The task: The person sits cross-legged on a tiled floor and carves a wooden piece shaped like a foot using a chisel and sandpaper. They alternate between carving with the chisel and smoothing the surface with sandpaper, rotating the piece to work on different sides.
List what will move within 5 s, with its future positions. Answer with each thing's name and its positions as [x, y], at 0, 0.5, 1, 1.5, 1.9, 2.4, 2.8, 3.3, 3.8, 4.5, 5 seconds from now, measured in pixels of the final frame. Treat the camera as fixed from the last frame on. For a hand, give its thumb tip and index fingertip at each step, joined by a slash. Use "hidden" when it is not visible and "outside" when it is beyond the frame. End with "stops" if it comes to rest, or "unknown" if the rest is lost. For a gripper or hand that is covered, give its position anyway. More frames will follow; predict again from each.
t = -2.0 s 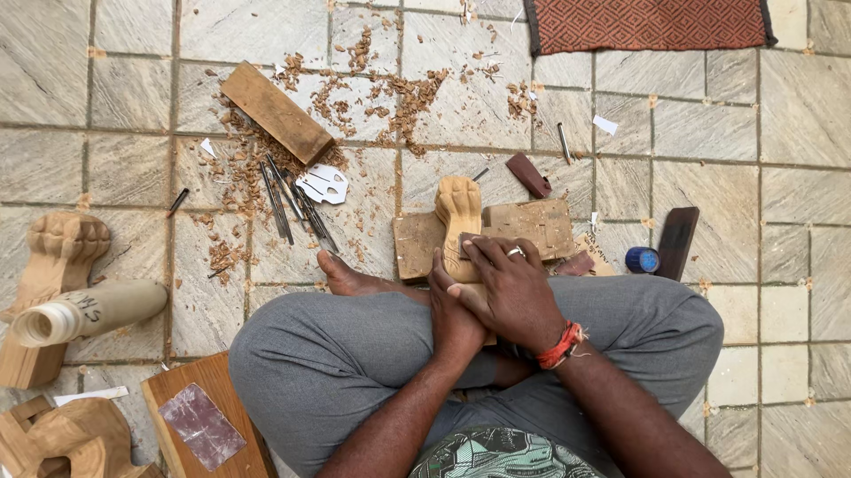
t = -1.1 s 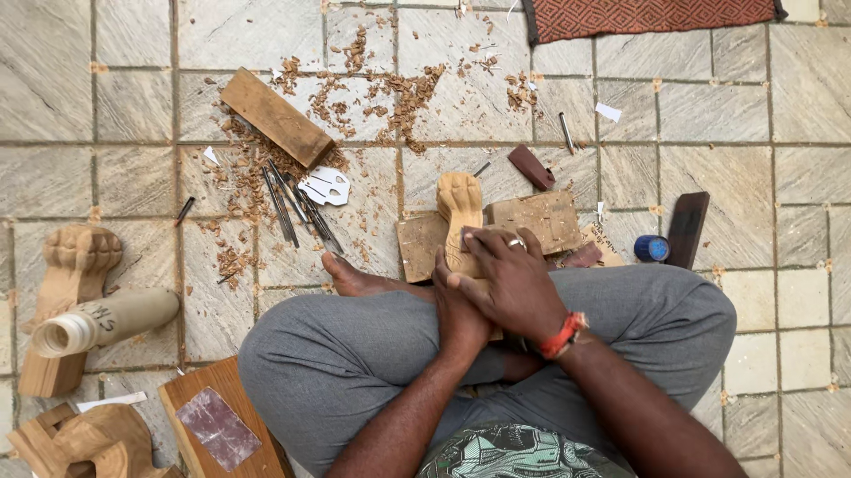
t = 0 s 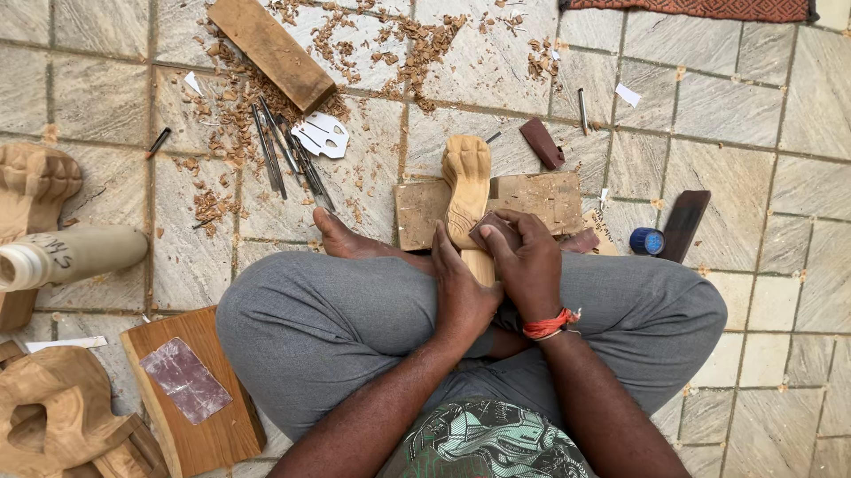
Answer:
carved wooden paw-shaped leg: [467, 210] [459, 204] [460, 203] [454, 218] [455, 218] [459, 217] [464, 195] [462, 188] [467, 208] [460, 192] [464, 206]
small folded sandpaper piece: [493, 230] [481, 223] [481, 216] [458, 190] [458, 186] [468, 192] [468, 211] [466, 201] [480, 227] [459, 213] [475, 228]
left hand: [508, 276]/[437, 227] [492, 259]/[429, 222] [490, 269]/[432, 225] [504, 267]/[433, 225] [510, 271]/[434, 227] [511, 270]/[436, 226] [488, 262]/[434, 221] [496, 259]/[438, 225] [495, 269]/[437, 226] stops
right hand: [491, 235]/[504, 218] [464, 216]/[492, 207] [460, 212]/[488, 202] [450, 207]/[472, 188] [446, 198]/[468, 183] [449, 198]/[473, 182] [453, 215]/[480, 201] [453, 209]/[485, 195] [457, 220]/[486, 204] [445, 227]/[459, 202] [455, 226]/[467, 200]

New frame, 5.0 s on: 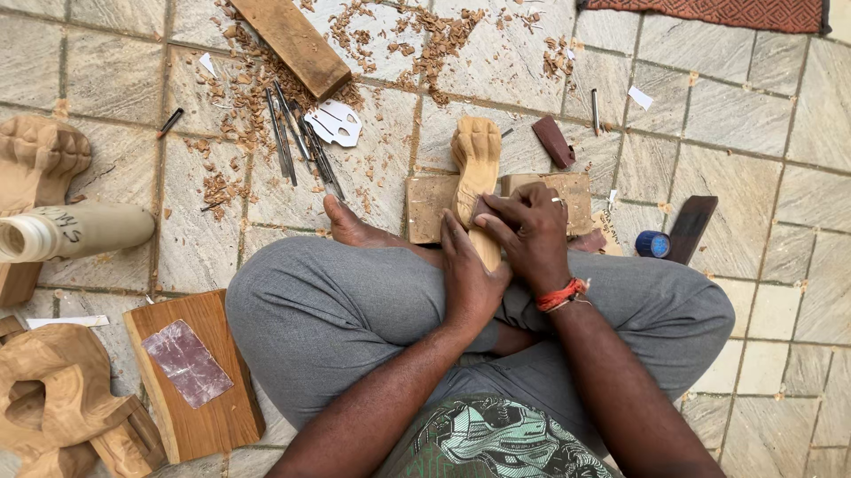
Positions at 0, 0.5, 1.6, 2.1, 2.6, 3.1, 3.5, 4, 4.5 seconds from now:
carved wooden paw-shaped leg: [473, 191] [464, 188] [465, 174] [463, 175] [467, 177] [463, 167] [464, 167] [469, 174] [471, 175]
small folded sandpaper piece: [485, 211] [483, 204] [485, 181] [483, 174] [505, 187] [474, 186] [473, 186] [510, 188] [495, 188]
right hand: [466, 209]/[478, 184] [473, 217]/[489, 185] [478, 189]/[500, 184] [477, 182]/[497, 179] [475, 181]/[499, 170] [460, 195]/[489, 178] [465, 199]/[494, 180] [508, 188]/[520, 187] [480, 183]/[502, 177]

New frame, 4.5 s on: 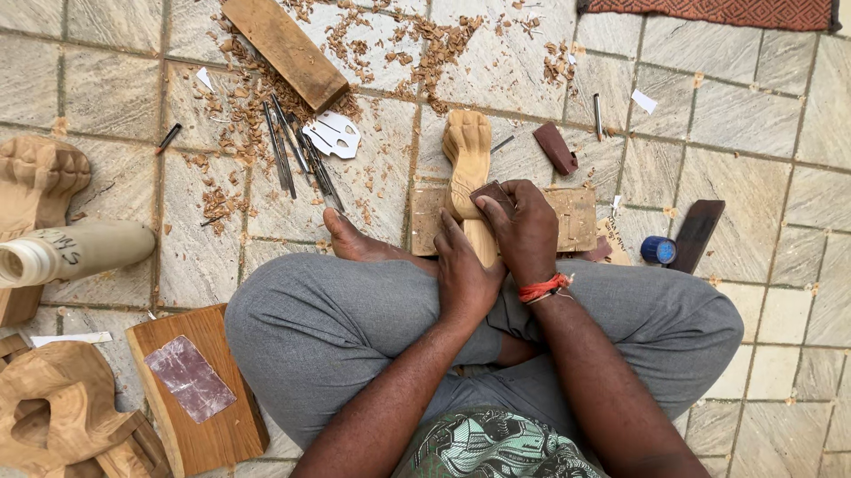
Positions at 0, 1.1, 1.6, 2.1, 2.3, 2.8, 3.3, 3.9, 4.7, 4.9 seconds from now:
carved wooden paw-shaped leg: [467, 183] [465, 185] [459, 184] [448, 188] [451, 181] [453, 185] [460, 183] [458, 184] [467, 225] [469, 254]
small folded sandpaper piece: [491, 197] [486, 164] [475, 182] hidden hidden hidden hidden hidden [537, 180] [540, 172]
left hand: [506, 250]/[438, 208] [502, 257]/[437, 211] [492, 255]/[432, 198] [494, 250]/[431, 202] [494, 246]/[430, 200] [495, 255]/[434, 204] [502, 247]/[437, 199] [495, 253]/[436, 203] [458, 292]/[411, 229] [441, 308]/[421, 257]
right hand: [475, 192]/[498, 185] [479, 176]/[486, 171] [487, 201]/[463, 170] [446, 223]/[450, 169] [445, 234]/[448, 173] [456, 227]/[464, 173] [463, 221]/[470, 168] [457, 222]/[478, 174] [556, 177]/[534, 161] [544, 186]/[534, 163]

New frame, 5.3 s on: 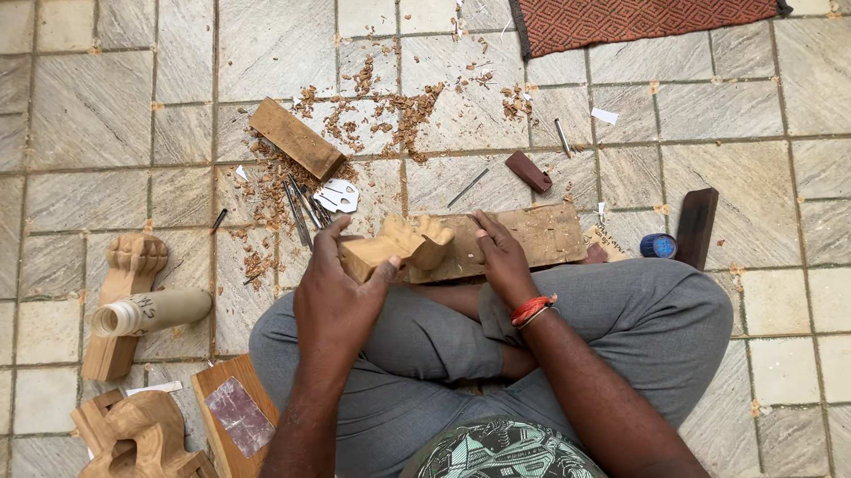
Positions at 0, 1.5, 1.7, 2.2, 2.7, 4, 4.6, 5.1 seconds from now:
carved wooden paw-shaped leg: [395, 247] [379, 220] [377, 220] [379, 226] [379, 215] [399, 183] [409, 178] [414, 181]
small folded sandpaper piece: hidden [444, 212] hidden hidden hidden [417, 248] [403, 237] [422, 247]
left hand: [395, 262]/[350, 225] [334, 209]/[324, 222] [339, 207]/[330, 218] [335, 205]/[325, 218] [336, 205]/[326, 215] [345, 121]/[351, 128] [350, 120]/[355, 134] [351, 116]/[358, 134]
right hand: [477, 235]/[473, 215] [440, 238]/[443, 203] [435, 240]/[435, 203] [439, 237]/[434, 203] [441, 237]/[435, 202] [431, 255]/[412, 237] [431, 256]/[406, 232] [437, 262]/[413, 232]

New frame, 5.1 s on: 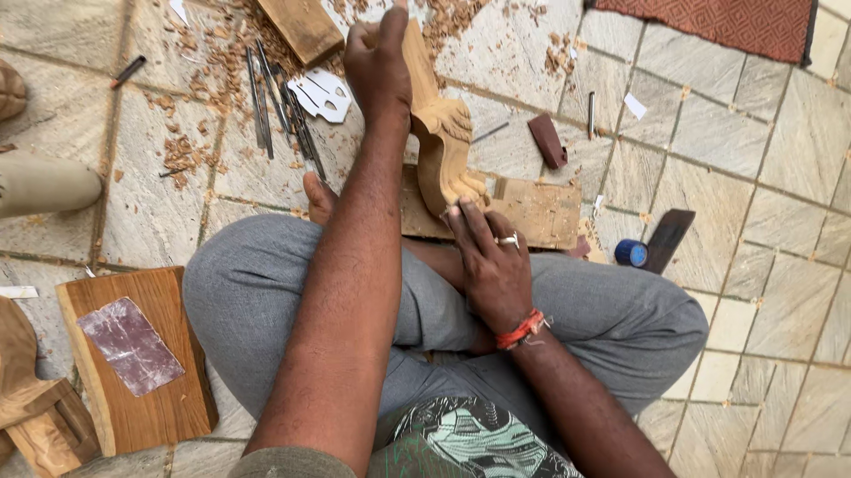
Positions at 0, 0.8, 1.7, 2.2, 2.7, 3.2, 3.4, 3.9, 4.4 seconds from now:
small folded sandpaper piece: [449, 216] [466, 206] [451, 211] [439, 195] [478, 216] [470, 201] [476, 195] [459, 186] [451, 186]
left hand: [391, 3]/[383, 30] [392, 3]/[387, 29] outside/[385, 22] [389, 5]/[383, 31] [400, 5]/[396, 27] [423, 12]/[399, 12] [420, 12]/[396, 14] [417, 15]/[398, 34] [438, 16]/[413, 32]
right hand: [460, 237]/[445, 195] [466, 220]/[465, 194] [461, 220]/[451, 184] [461, 220]/[449, 191] [480, 210]/[479, 195] [469, 199]/[482, 197] [475, 199]/[485, 190] [459, 191]/[467, 186] [454, 189]/[456, 185]

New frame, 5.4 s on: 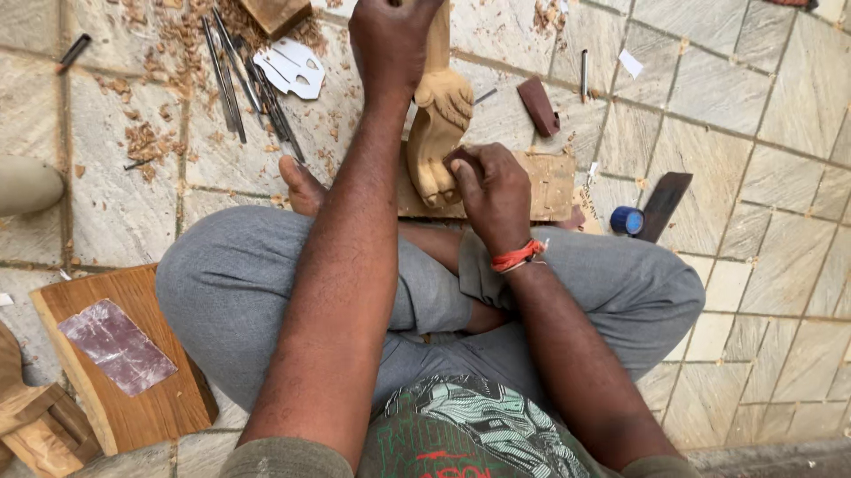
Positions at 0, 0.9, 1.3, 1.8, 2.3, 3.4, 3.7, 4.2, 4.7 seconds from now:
carved wooden paw-shaped leg: [441, 104] [473, 208] [475, 201] [474, 206] [476, 210] [475, 211] [465, 211] [458, 209] [457, 209]
small folded sandpaper piece: [457, 159] [488, 172] [488, 158] [480, 171] [477, 177] [486, 196] [484, 190] [492, 195] [482, 187]
left hand: outside/[415, 4] [419, 213]/[420, 206] [415, 215]/[418, 207] [413, 216]/[415, 204] [418, 208]/[423, 198] [430, 223]/[437, 217] [431, 223]/[437, 213] [420, 220]/[425, 207] [426, 222]/[432, 209]
right hand: [461, 170]/[472, 168] [486, 167]/[503, 170] [489, 165]/[494, 172] [483, 156]/[496, 165] [488, 157]/[493, 169] [486, 204]/[483, 191] [488, 206]/[482, 184] [500, 207]/[495, 187] [478, 203]/[476, 184]

